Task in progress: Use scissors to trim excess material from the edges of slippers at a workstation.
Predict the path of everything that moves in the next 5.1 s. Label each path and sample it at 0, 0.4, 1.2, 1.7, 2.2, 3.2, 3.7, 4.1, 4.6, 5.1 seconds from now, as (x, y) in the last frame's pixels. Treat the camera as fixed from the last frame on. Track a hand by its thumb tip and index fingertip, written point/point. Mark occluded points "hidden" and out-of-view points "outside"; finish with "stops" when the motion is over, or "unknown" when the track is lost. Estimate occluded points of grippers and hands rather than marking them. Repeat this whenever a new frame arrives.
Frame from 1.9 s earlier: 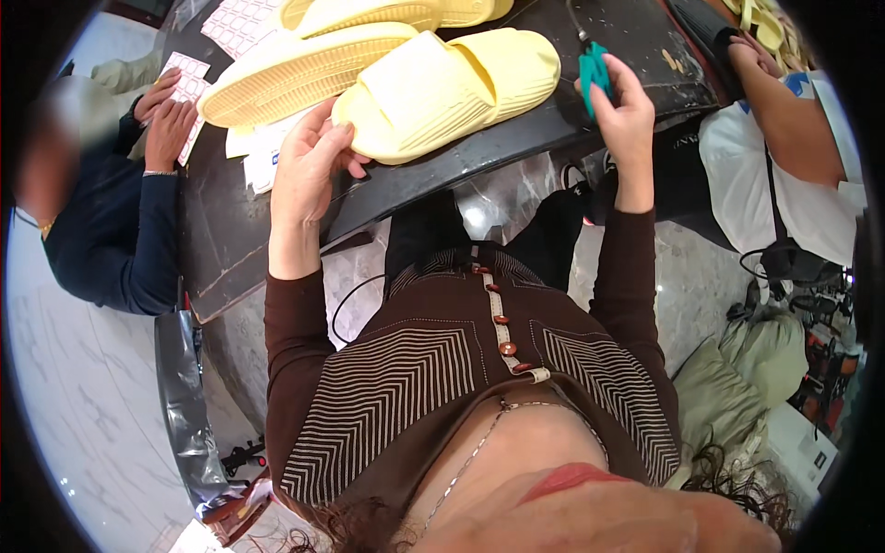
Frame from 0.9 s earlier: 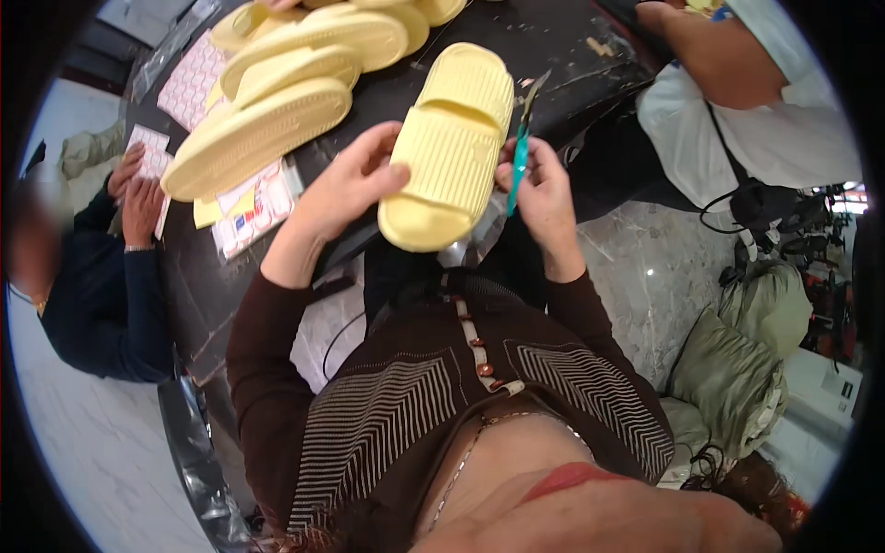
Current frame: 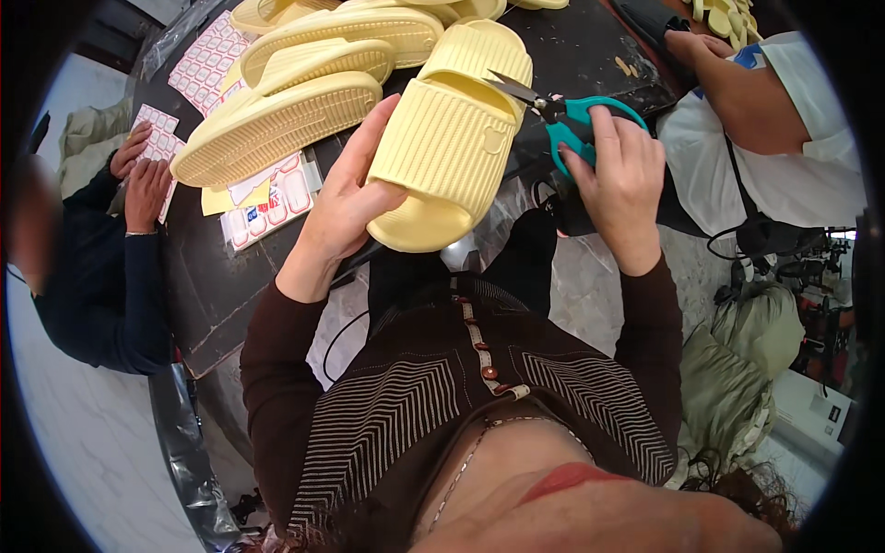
teal-handled scissors: (560, 112) (563, 115) (567, 114) (603, 85) (541, 57) (539, 71) (542, 67) (544, 64) (542, 67) (553, 63)
nested pair of yellow slippers: (452, 133) (459, 139) (471, 133) (478, 129) (482, 154) hidden hidden hidden hidden hidden
nested pair of yellow slippers: (277, 124) (277, 124) (277, 124) (277, 124) (277, 124) (277, 124) (277, 124) (291, 121) (320, 95) (337, 47)
right hand: (568, 150)/(591, 106) (585, 149)/(599, 105) (605, 145)/(604, 101) (595, 109)/(609, 80) (549, 79)/(560, 64) (505, 77)/(522, 58) (541, 83)/(560, 66) (542, 82)/(560, 65) (539, 83)/(560, 66) (548, 81)/(567, 64)

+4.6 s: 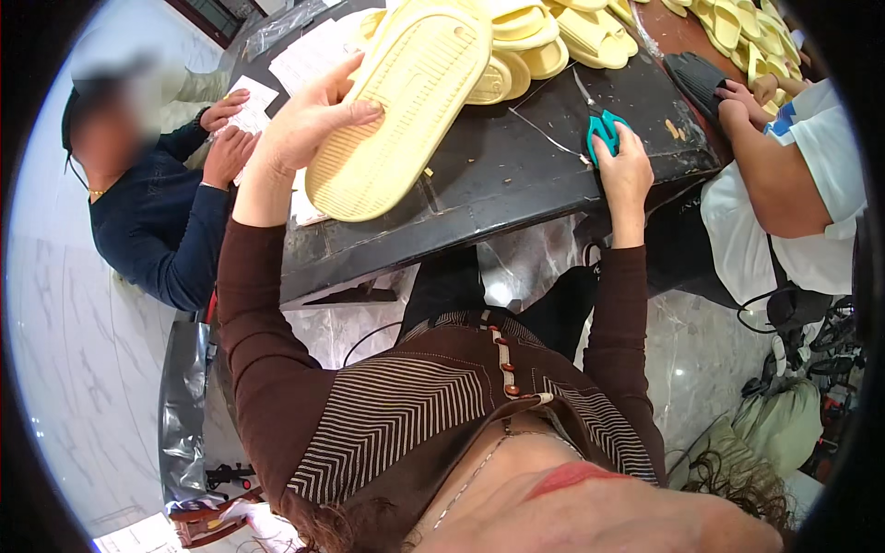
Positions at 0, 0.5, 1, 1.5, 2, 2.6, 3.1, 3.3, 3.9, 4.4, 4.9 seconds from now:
teal-handled scissors: (599, 122) (609, 119) (577, 143) (535, 205) (527, 217) (530, 218) (538, 223) (530, 228) (580, 199) (581, 185) (573, 142)
nested pair of yellow slippers: (401, 108) (421, 70) (425, 116) (417, 114) (422, 118) (413, 116) (416, 115) (419, 115) (401, 135) (423, 162) (441, 167)
left hand: (377, 110)/(369, 62) (391, 101)/(362, 45) (382, 128)/(379, 116) (376, 128)/(357, 116) (382, 126)/(363, 124) (391, 129)/(366, 124) (384, 125)/(370, 127) (386, 123)/(374, 126) (400, 161)/(410, 158) (443, 195)/(464, 204) (433, 196)/(452, 197)
right hand: (595, 137)/(616, 123) (603, 135)/(622, 121) (564, 158)/(557, 145) (515, 237)/(518, 209) (509, 243)/(513, 229) (518, 243)/(523, 232) (520, 250)/(523, 239) (513, 256)/(517, 241) (554, 223)/(555, 219) (558, 204)/(562, 198) (564, 159)/(576, 144)

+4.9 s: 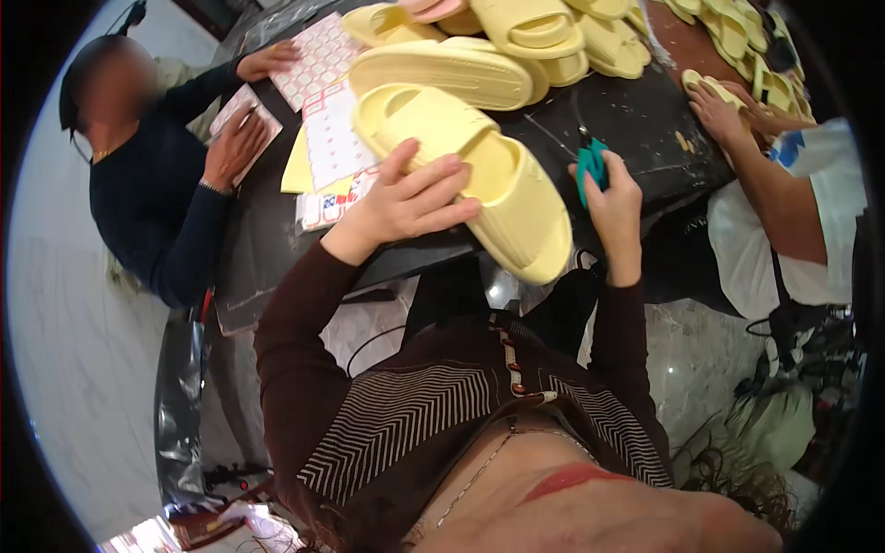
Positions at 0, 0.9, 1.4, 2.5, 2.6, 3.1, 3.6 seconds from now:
teal-handled scissors: (590, 152) (557, 133) (561, 130) (617, 138) (618, 153) (561, 176) (546, 175)
nested pair of yellow slippers: (467, 173) outside hidden hidden hidden hidden hidden
nested pair of yellow slippers: (526, 24) (526, 24) (526, 24) (494, 20) (497, 36) (381, 120) (382, 118)
left hand: (454, 201)/(478, 204) outside unknown
right hand: (581, 168)/(592, 154) (558, 156)/(576, 139) (564, 151)/(582, 136) (599, 150)/(613, 138) (595, 160)/(613, 148) (548, 211)/(582, 183) (537, 210)/(573, 180)

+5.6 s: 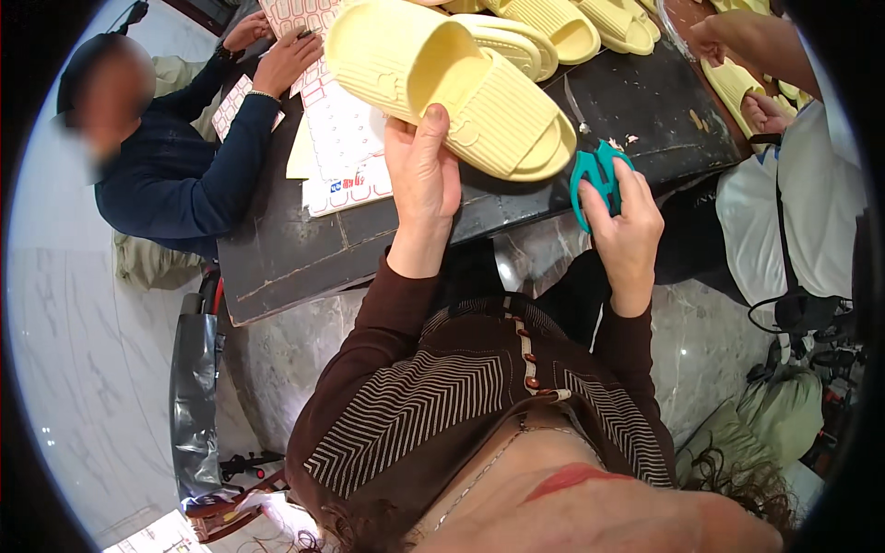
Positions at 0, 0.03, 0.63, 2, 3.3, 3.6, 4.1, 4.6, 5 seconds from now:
teal-handled scissors: (592, 155) (592, 154) (603, 118) (617, 114) (599, 137) (571, 124) (567, 121) (576, 126) (617, 120)
nested pair of yellow slippers: (449, 90) (454, 93) (507, 142) (523, 161) (496, 128) (494, 75) hidden hidden hidden
nested pair of yellow slippers: (505, 44) (505, 44) (505, 44) (505, 44) (505, 44) (505, 44) (505, 44) (456, 61) (498, 82)
left hand: (435, 101)/(420, 75) (436, 101)/(423, 76) (469, 110)/(482, 93) (497, 125)/(498, 114) (432, 101)/(456, 88) (414, 35)/(454, 31) unknown
right hand: (585, 185)/(613, 159) (584, 185)/(614, 159) (606, 151)/(635, 110) (648, 149)/(653, 103) (608, 154)/(621, 134) (557, 148)/(568, 128) (571, 143)/(583, 125) (584, 145)/(593, 123) (604, 132)/(611, 120)

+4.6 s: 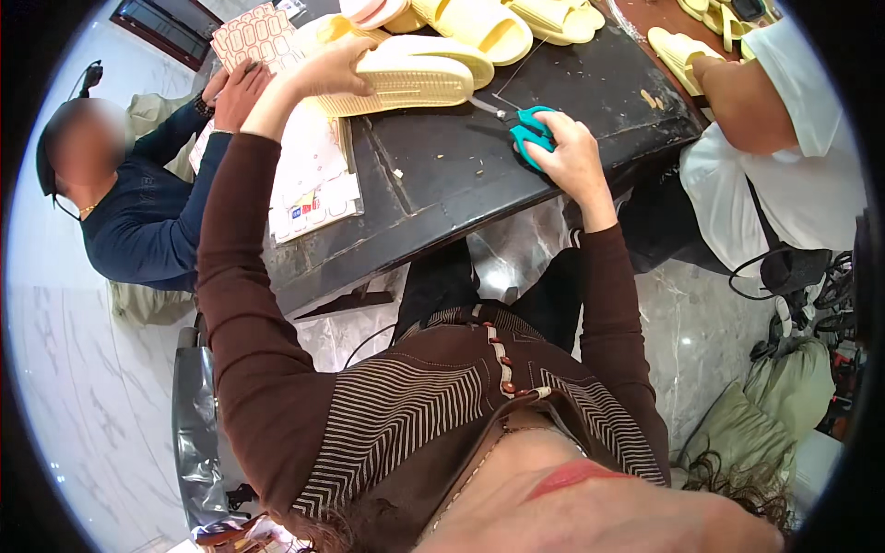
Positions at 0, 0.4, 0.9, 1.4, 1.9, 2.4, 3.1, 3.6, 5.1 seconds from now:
teal-handled scissors: (519, 123) (560, 110) (565, 110) (576, 115) (541, 113) (536, 121) (535, 119) (533, 120) (553, 99)
nested pair of yellow slippers: (391, 79) (420, 91) (439, 115) (429, 138) (459, 170) (462, 183) (460, 186) (457, 183) (456, 171)
left hand: (372, 91)/(383, 48) (371, 121)/(380, 93) (390, 143)/(396, 124) (399, 149)/(416, 145) (415, 159)/(424, 149) (424, 166)/(425, 152) (423, 167)/(425, 149) (428, 169)/(424, 150) (420, 165)/(434, 149)
right hand: (529, 140)/(536, 117) (548, 124)/(555, 111) (554, 121)/(556, 106) (560, 124)/(562, 111) (563, 136)/(562, 98) (571, 138)/(559, 98) (555, 135)/(552, 103) (548, 135)/(552, 105) (557, 119)/(568, 95)

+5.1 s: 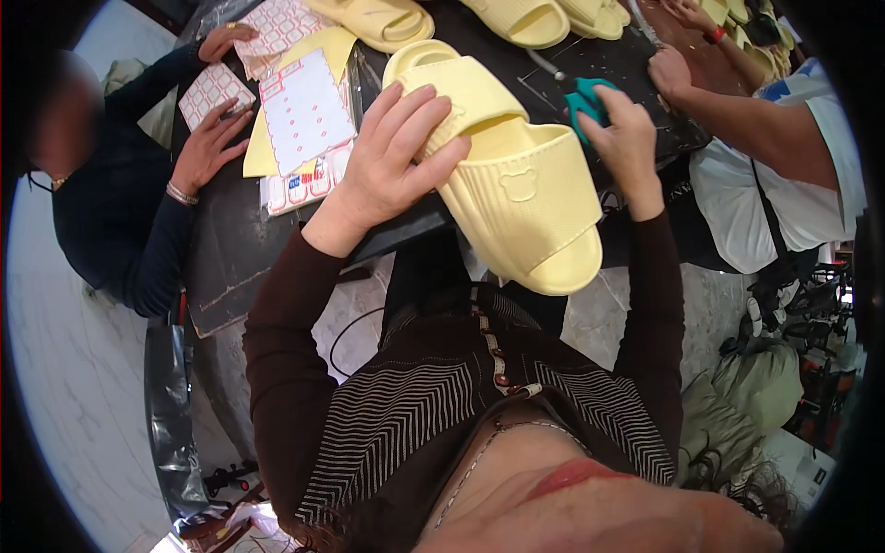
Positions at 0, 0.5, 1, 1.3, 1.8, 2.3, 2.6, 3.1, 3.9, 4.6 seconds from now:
teal-handled scissors: (577, 91) (542, 95) (554, 96) (547, 95) (593, 112) (583, 110) (579, 110) (587, 107) (538, 181) (512, 190)
nested pair of yellow slippers: (498, 163) outside hidden hidden hidden hidden hidden hidden hidden hidden
nested pair of yellow slippers: (523, 18) (523, 18) (523, 18) outside (492, 26) (464, 77) (469, 92) (501, 101) (519, 109) (526, 112)
left hand: (439, 148)/(462, 132) outside outside outside (468, 41)/(465, 19) (450, 119)/(439, 82) (451, 128)/(457, 70) (445, 112)/(444, 77) (423, 108)/(393, 59) (416, 109)/(392, 66)
right hand: (578, 113)/(593, 90) (548, 114)/(562, 98) (550, 111)/(564, 96) (551, 112)/(565, 96) (576, 125)/(578, 107) (571, 122)/(575, 107) (568, 124)/(572, 109) (579, 123)/(577, 103) (550, 210)/(549, 176) (525, 220)/(522, 186)

